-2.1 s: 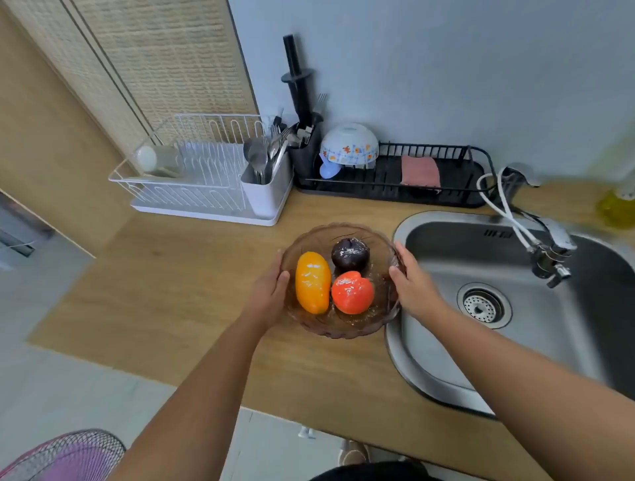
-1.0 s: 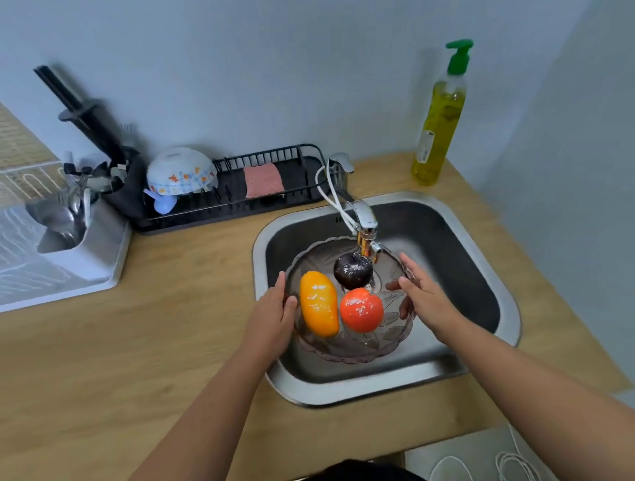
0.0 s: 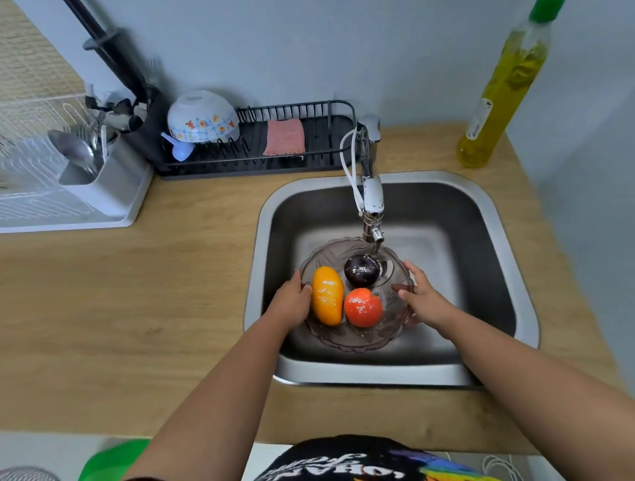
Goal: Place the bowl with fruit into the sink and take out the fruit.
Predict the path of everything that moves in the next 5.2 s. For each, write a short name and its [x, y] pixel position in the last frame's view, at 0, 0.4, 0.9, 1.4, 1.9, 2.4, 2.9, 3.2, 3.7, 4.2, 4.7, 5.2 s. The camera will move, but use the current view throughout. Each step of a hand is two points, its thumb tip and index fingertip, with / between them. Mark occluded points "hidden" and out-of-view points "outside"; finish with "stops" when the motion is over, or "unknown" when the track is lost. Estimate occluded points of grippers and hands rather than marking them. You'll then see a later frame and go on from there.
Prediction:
yellow mango: [327, 296] [324, 302] [325, 296] [328, 293] [327, 278] [399, 227] [419, 231] [420, 234] [412, 236] stops
dark purple round fruit: [362, 270] [358, 278] [358, 279] [359, 279] [382, 265] [428, 259] [431, 261] stops
red-orange round fruit: [363, 307] [357, 316] [356, 316] [356, 316] [356, 316] [356, 316] [356, 316] [356, 316] [356, 316] [356, 315] [371, 304] [433, 299]
left hand: [307, 284]/[295, 266] [305, 288]/[291, 272] [337, 328]/[307, 279] [338, 324]/[314, 274] [332, 310]/[314, 260] [393, 259]/[388, 210] [403, 255]/[416, 215] [403, 256]/[418, 218] [393, 256]/[392, 216] [346, 271]/[345, 245] [340, 273]/[339, 244] [331, 261]/[327, 248]
right hand: [401, 290]/[404, 263] [395, 297]/[398, 275] [373, 295]/[359, 248] [367, 295]/[351, 248] [386, 284]/[382, 234] [418, 277]/[444, 236] [423, 276]/[443, 249] [421, 277]/[442, 252] [419, 277]/[449, 247] [369, 337]/[353, 289] [376, 324]/[364, 284] [430, 322]/[431, 280]

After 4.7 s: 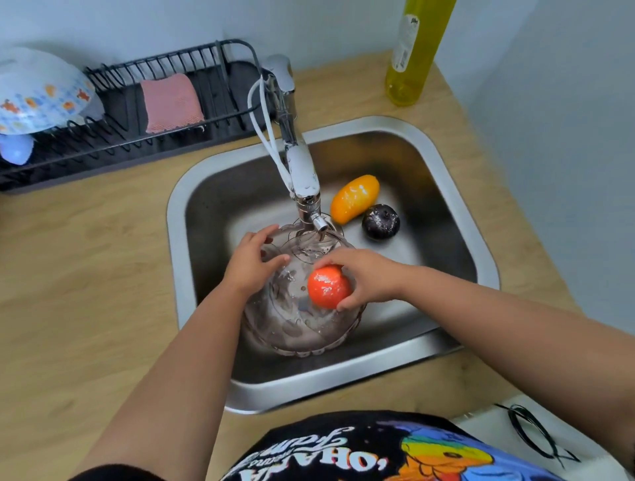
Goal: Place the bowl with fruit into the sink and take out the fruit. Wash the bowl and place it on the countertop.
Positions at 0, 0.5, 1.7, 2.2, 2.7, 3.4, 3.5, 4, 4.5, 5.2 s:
tinted glass bowl: [304, 291] [306, 292] [302, 277] [297, 256] [298, 253] [301, 255] [303, 255] [306, 259] [301, 255] [303, 262]
red-orange round fruit: [328, 287] [391, 264] [391, 275] stops
left hand: [287, 258]/[278, 225] [274, 247]/[266, 232] [235, 233]/[243, 225] [209, 234]/[217, 220] [208, 235]/[217, 222] [209, 240]/[217, 227] [211, 241]/[219, 229] [214, 239]/[224, 228] [206, 238]/[212, 226] [212, 245]/[221, 233]
right hand: [339, 308]/[316, 267] [392, 289]/[385, 242] [375, 209]/[365, 177] [279, 102]/[270, 73] [286, 87]/[268, 68] [296, 85]/[290, 46] [315, 104]/[318, 65] [296, 78]/[288, 45] [281, 86]/[269, 67] [325, 126]/[332, 88]

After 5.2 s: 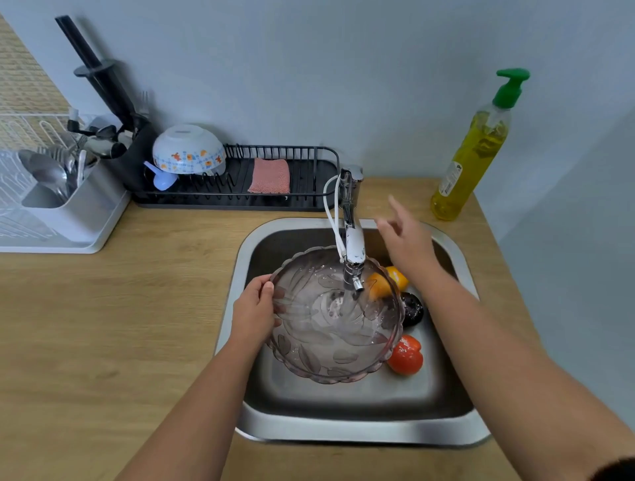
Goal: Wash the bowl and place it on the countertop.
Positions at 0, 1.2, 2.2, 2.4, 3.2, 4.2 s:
tinted glass bowl: [334, 314] [306, 338] [318, 304] [319, 303] [318, 301] [350, 325]
left hand: [267, 282]/[276, 274] [272, 313]/[269, 286] [261, 295]/[272, 279] [266, 295]/[273, 278] [264, 297]/[273, 283] [287, 303]/[306, 304]
right hand: [378, 219]/[390, 195] [280, 334]/[283, 308] [330, 311]/[340, 280] [320, 350]/[333, 329] [293, 358]/[282, 330] [294, 323]/[292, 291]

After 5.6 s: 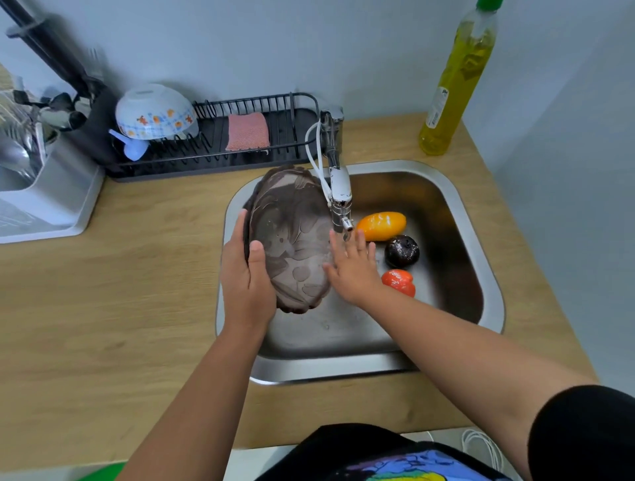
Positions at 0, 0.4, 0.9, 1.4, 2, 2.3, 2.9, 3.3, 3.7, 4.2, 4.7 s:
tinted glass bowl: [290, 240] [288, 241] [277, 240] [277, 242] [277, 243] [278, 243] [279, 245] [280, 244] [273, 243] [254, 242] [194, 244]
left hand: [252, 241]/[240, 210] [259, 251]/[247, 213] [242, 256]/[232, 218] [243, 265]/[235, 226] [247, 268]/[241, 232] [249, 269]/[241, 232] [247, 270]/[239, 232] [247, 270]/[237, 232] [235, 267]/[227, 230] [206, 272]/[199, 235] [119, 256]/[119, 232]
right hand: [324, 261]/[333, 228] [320, 274]/[313, 255] [305, 279]/[311, 238] [306, 278]/[307, 242] [307, 281]/[308, 241] [305, 283]/[307, 241] [298, 270]/[310, 243] [303, 261]/[308, 242] [300, 262]/[304, 243] [284, 260]/[288, 240] [276, 247]/[278, 227]

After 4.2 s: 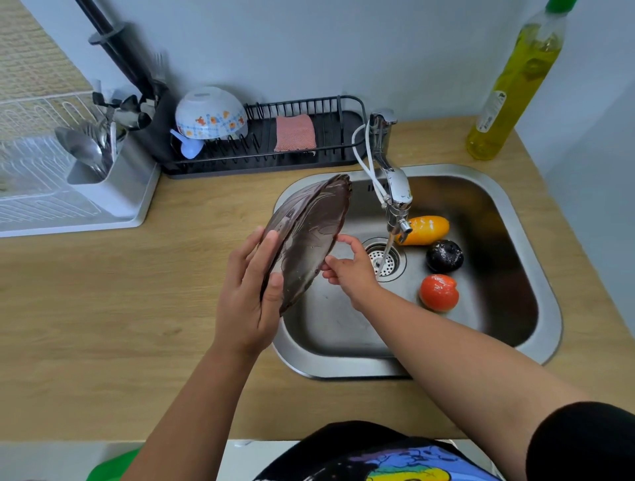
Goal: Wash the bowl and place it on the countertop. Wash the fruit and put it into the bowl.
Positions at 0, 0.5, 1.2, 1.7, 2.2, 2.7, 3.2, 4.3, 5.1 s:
tinted glass bowl: [309, 240] [251, 239] [220, 236] stops
red-orange round fruit: [439, 293] [439, 293] [439, 293] [439, 293] [437, 291] [407, 280] [376, 260] [371, 250] [376, 250]
left hand: [273, 266]/[266, 230] [186, 248]/[185, 225] [162, 240]/[149, 231] [185, 232]/[176, 209] [372, 264]/[380, 263] [383, 255]/[391, 261] [366, 245]/[376, 253] [355, 233]/[365, 239] [368, 224]/[380, 234]
right hand: [329, 259]/[334, 240] [323, 246]/[325, 226] [286, 233]/[290, 217] [327, 257]/[321, 248] [439, 294]/[453, 279] [399, 292]/[414, 261] [390, 236]/[379, 240] [375, 249]/[377, 233] [382, 231]/[376, 222]

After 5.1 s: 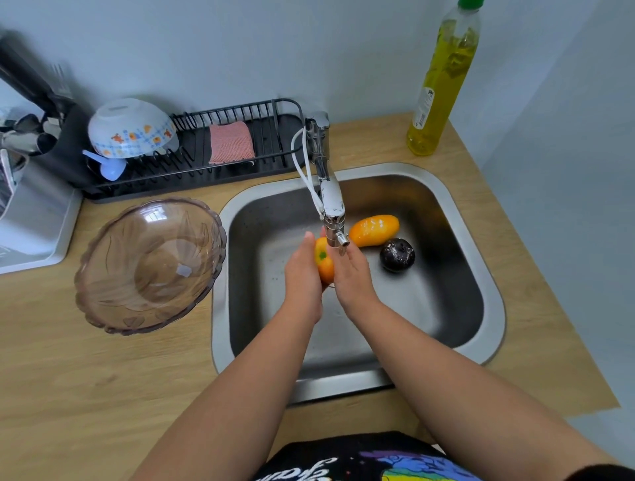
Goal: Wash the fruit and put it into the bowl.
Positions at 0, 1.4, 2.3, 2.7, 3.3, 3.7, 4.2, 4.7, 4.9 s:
red-orange round fruit: [325, 260] [303, 280] [274, 296] [275, 297] [142, 232] [139, 245] [147, 243] stops
left hand: [312, 235]/[326, 244] [288, 269]/[291, 252] [281, 317]/[263, 273] [281, 316]/[265, 273] [159, 250]/[127, 206] [151, 259]/[126, 224] [162, 244]/[148, 214] [317, 250]/[330, 253] [349, 253]/[357, 254]
right hand: [326, 242]/[318, 234] [313, 276]/[311, 259] [292, 309]/[289, 271] [293, 310]/[288, 272] [170, 243]/[161, 202] [161, 251]/[152, 221] [173, 245]/[170, 206] [387, 277]/[399, 260] [390, 267]/[417, 243]

